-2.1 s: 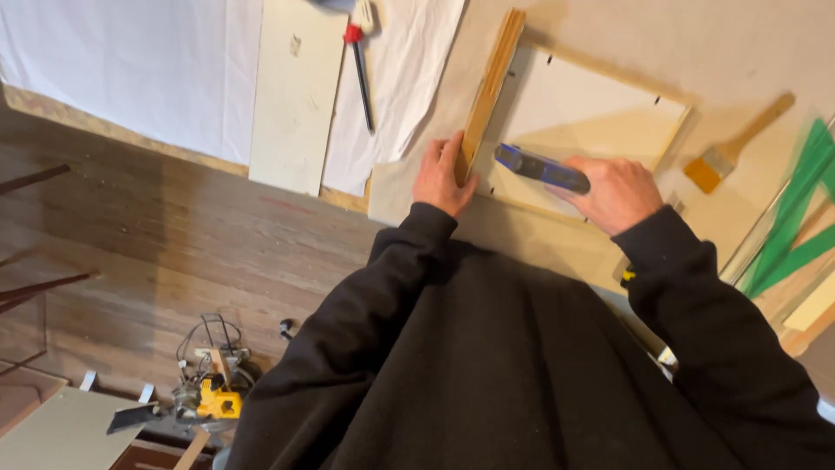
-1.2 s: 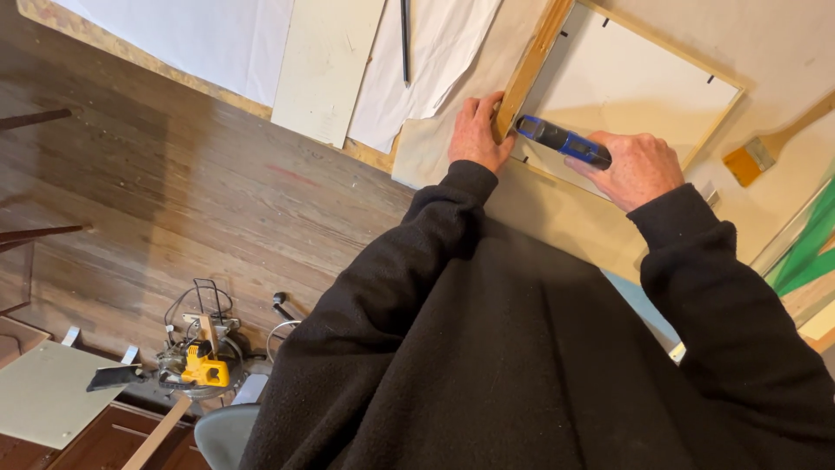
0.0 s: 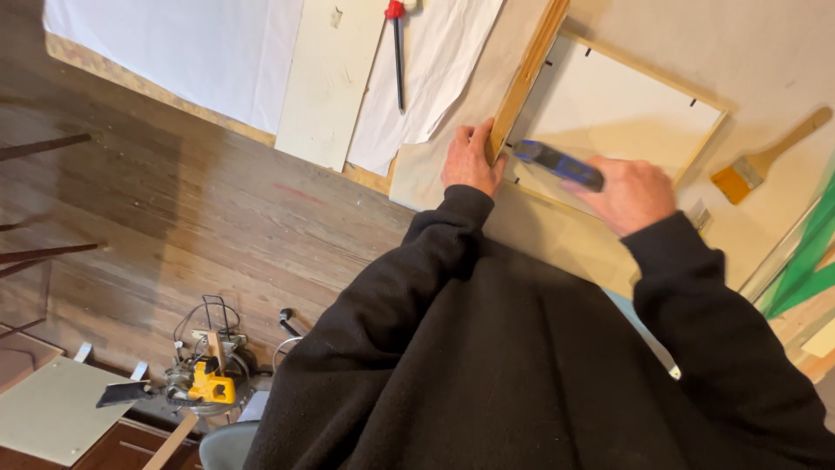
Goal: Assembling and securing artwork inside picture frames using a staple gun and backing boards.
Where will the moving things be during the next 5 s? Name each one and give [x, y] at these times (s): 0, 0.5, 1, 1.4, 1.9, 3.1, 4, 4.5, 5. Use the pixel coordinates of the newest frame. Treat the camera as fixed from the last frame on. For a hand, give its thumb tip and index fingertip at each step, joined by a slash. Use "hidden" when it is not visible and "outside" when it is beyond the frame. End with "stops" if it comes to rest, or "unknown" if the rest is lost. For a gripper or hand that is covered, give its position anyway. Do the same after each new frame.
blue staple gun: [558, 164] [762, 43] [772, 35] [822, 20] [822, 20] [822, 20] [822, 20] [822, 20] [757, 19]
wooden block: [527, 76] [517, 82] [463, 169] [545, 201] [557, 205] [423, 155] [644, 94] [582, 64] [488, 43]
wooden picture frame with blue botanical print: [611, 128] [611, 128] [611, 128] [611, 128] [596, 128] [625, 128] [594, 119] [585, 120] [585, 120]
left hand: [503, 155]/[491, 116] [505, 142]/[489, 109] [487, 191]/[471, 176] [533, 243]/[535, 209] [574, 244]/[563, 219] [477, 233]/[480, 207] [587, 114]/[611, 76] [537, 106]/[540, 64] [485, 75]/[468, 74]
right hand: [576, 179]/[594, 165] [766, 56]/[791, 55] [776, 49]/[815, 37] [685, 66]/[685, 43] [645, 80]/[641, 60] [735, 236]/[750, 177] [554, 197]/[554, 185] [649, 166]/[676, 147] [761, 40]/[780, 28]

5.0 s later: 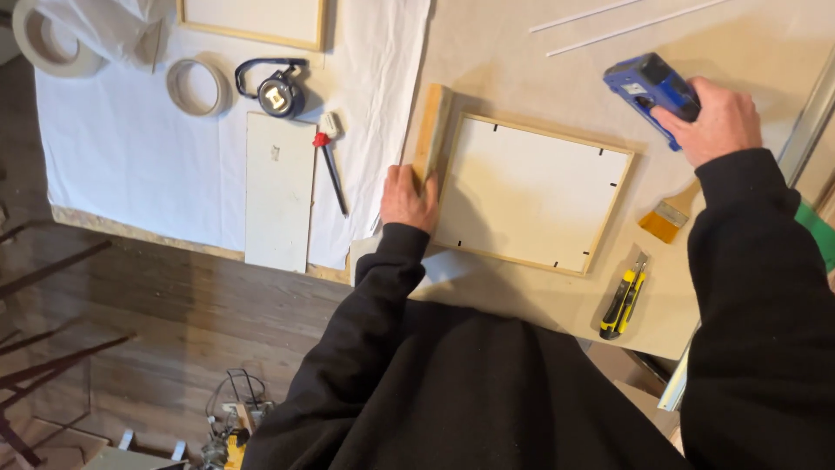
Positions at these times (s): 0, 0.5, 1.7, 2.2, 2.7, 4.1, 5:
blue staple gun: [655, 95] [507, 155] [511, 173] [503, 167] [498, 170] [498, 165] [482, 223]
wooden block: [427, 150] [440, 147] [437, 149] [422, 150] [453, 151] [453, 148] [441, 153]
left hand: [430, 177]/[415, 178] [453, 169]/[429, 144] [446, 172]/[426, 144] [437, 173]/[416, 147] [459, 169]/[437, 149] [458, 169]/[438, 150] [443, 224]/[420, 191]
right hand: [664, 111]/[678, 98] [526, 176]/[523, 149] [507, 173]/[500, 160] [496, 158]/[488, 158] [518, 183]/[518, 165] [507, 181]/[533, 179] [500, 241]/[509, 226]

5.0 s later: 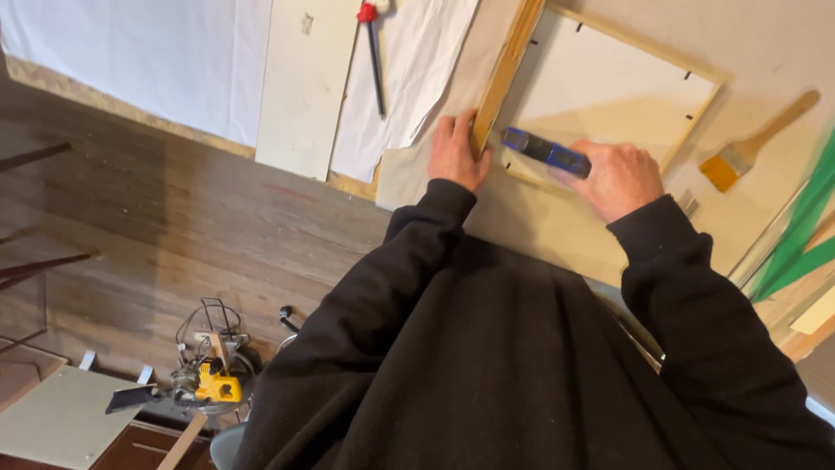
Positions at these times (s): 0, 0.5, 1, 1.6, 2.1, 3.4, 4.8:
blue staple gun: [545, 153] [545, 144] [562, 135] [542, 152] [545, 148] [537, 147] [559, 138]
wooden block: [506, 72] [511, 76] [506, 41] [513, 75] [512, 74] [512, 61] [505, 59]
left hand: [493, 156]/[475, 114] [498, 152]/[481, 111] [489, 139]/[474, 104] [493, 151]/[482, 114] [498, 147]/[483, 112] [495, 150]/[475, 112] [485, 147]/[469, 110]
right hand: [561, 175]/[571, 161] [561, 165]/[568, 150] [573, 134]/[560, 131] [570, 170]/[569, 156] [562, 169]/[567, 149] [548, 168]/[566, 161] [571, 163]/[591, 159]

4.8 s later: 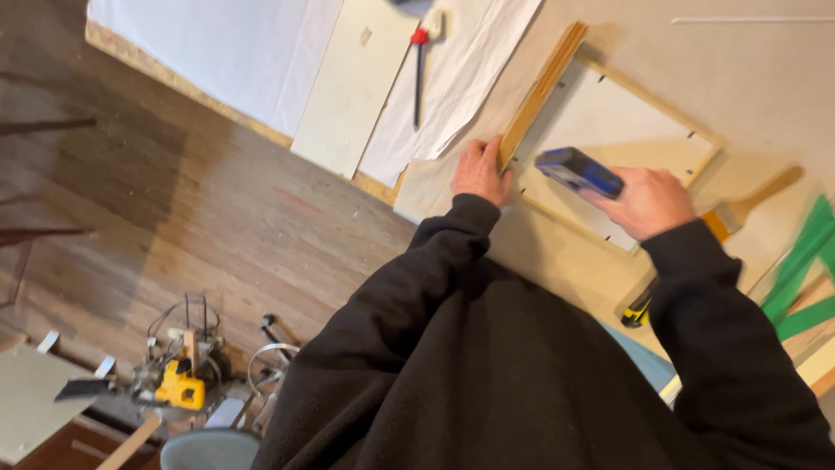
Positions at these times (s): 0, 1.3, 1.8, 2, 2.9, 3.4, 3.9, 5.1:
blue staple gun: [581, 174] [824, 96] [832, 90] [813, 94] [261, 101] [237, 96] [245, 37] [245, 37]
wooden block: [539, 97] [547, 61] [547, 61] [539, 64] [181, 75] [161, 58] [178, 25] [178, 25]
wooden picture frame with blue botanical print: [616, 157] [616, 157] [616, 157] [616, 157] [616, 157] [616, 157] [616, 157] [653, 159]
left hand: [507, 174]/[497, 138] [502, 120]/[495, 90] [500, 122]/[493, 87] [496, 127]/[489, 99] [241, 109]/[203, 85] [215, 102]/[182, 73] [225, 69]/[206, 57] [542, 150]/[521, 119]
right hand: [590, 197]/[607, 197] [822, 128]/outside [825, 125]/outside [821, 126]/outside [278, 102]/[298, 94] [259, 108]/[290, 106] [328, 165]/[331, 150] [720, 215]/[751, 192]

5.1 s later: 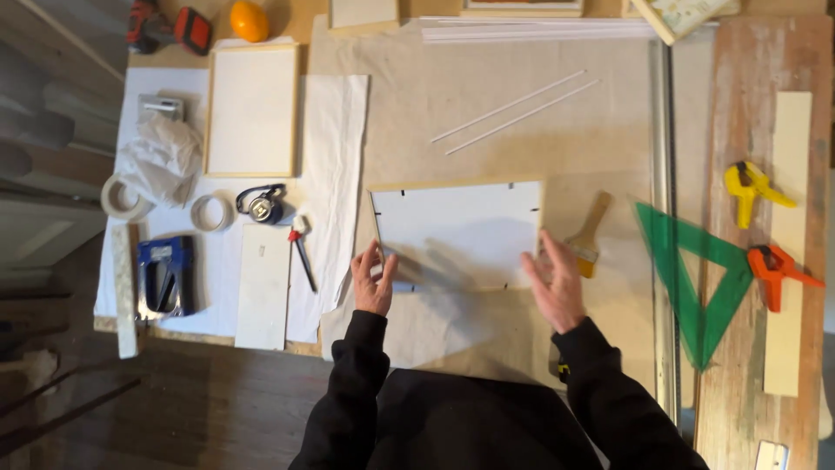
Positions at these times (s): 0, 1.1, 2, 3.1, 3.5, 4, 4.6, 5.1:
wooden picture frame with blue botanical print: [459, 238] [467, 213] [484, 207] [474, 198] [467, 194] [423, 202] [415, 226] [411, 217]
left hand: [393, 260]/[376, 244] [370, 279]/[368, 235] [380, 274]/[374, 229] [384, 275]/[377, 229] [383, 277]/[374, 232] [324, 188]/[336, 154] [328, 161]/[357, 141] [266, 160]/[326, 140]
right hand: [520, 258]/[540, 232] [584, 256]/[589, 198] [596, 257]/[587, 179] [593, 231]/[582, 162] [588, 229]/[576, 163] [515, 283]/[517, 245] [490, 320]/[487, 313] [481, 321]/[481, 303]

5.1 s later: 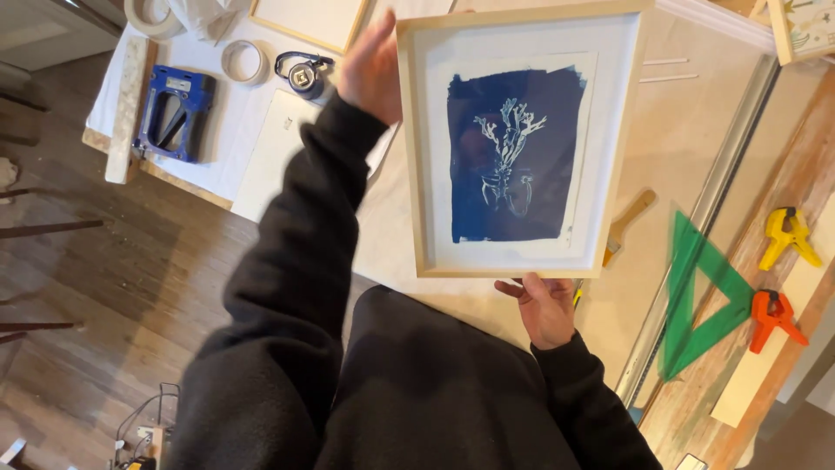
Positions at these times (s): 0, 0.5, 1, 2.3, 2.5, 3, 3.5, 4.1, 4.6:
wooden picture frame with blue botanical print: [518, 146] [518, 131] [489, 149] outside outside outside outside stops
framed green and yellow illustration: [805, 26] [805, 26] [805, 26] [805, 26] [805, 26] [805, 26] [805, 26] outside outside
left hand: [383, 22]/[452, 24] [392, 100]/[436, 110] [394, 86]/[427, 107] outside outside outside outside [524, 74]/[542, 61] [525, 96]/[541, 78]
right hand: [529, 278]/[538, 260] [531, 262]/[542, 244] [594, 159]/[572, 141] outside outside outside outside outside outside

